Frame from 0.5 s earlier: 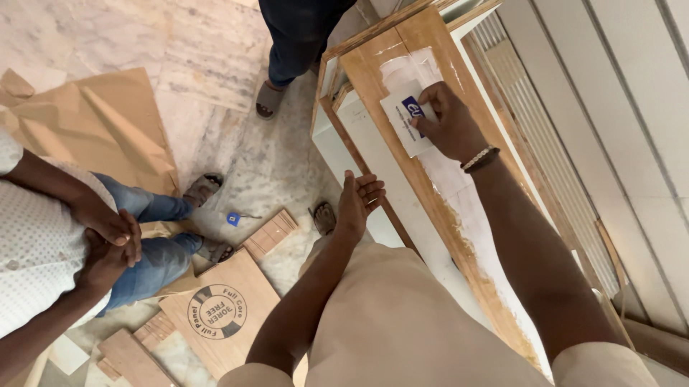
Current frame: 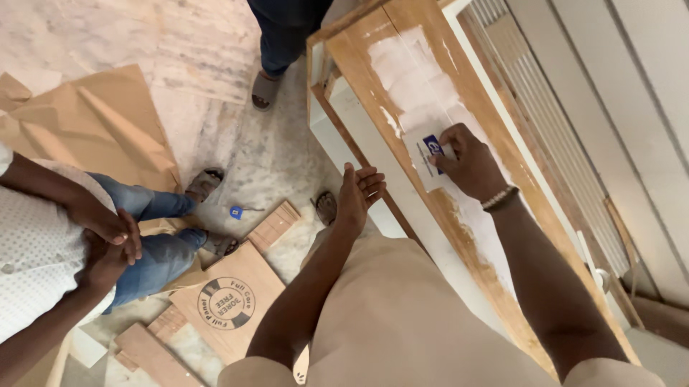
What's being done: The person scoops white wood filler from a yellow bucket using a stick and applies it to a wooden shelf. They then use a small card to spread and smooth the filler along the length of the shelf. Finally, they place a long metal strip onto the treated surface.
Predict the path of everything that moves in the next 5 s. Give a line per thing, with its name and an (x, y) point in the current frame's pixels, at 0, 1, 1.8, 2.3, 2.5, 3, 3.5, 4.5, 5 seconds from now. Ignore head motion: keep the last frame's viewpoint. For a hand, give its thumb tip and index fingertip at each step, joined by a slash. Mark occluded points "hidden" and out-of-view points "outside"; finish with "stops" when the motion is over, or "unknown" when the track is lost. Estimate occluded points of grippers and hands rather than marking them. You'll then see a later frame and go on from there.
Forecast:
small white card with blue logo: (431, 155) (531, 328) outside outside outside outside outside hidden hidden
left hand: (346, 166)/(376, 171) (405, 275)/(428, 275) (478, 374)/(496, 376) (446, 383)/(466, 377) (457, 384)/(475, 379) outside outside outside outside
right hand: (432, 157)/(444, 143) (537, 337)/(550, 323) outside outside outside outside outside outside outside

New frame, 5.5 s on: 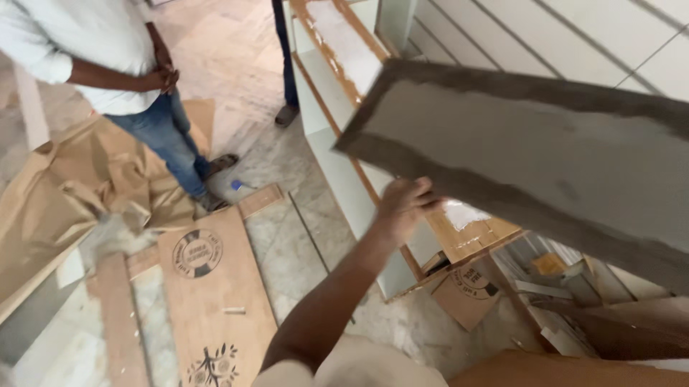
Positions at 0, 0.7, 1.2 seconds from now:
long gray strip with dark edges: (544, 157) (461, 149) (396, 116)
left hand: (427, 180)/(426, 187) (281, 215)/(284, 217) (258, 195)/(274, 193)
right hand: (624, 213)/(607, 198) (554, 114)/(539, 102) (506, 55)/(485, 67)

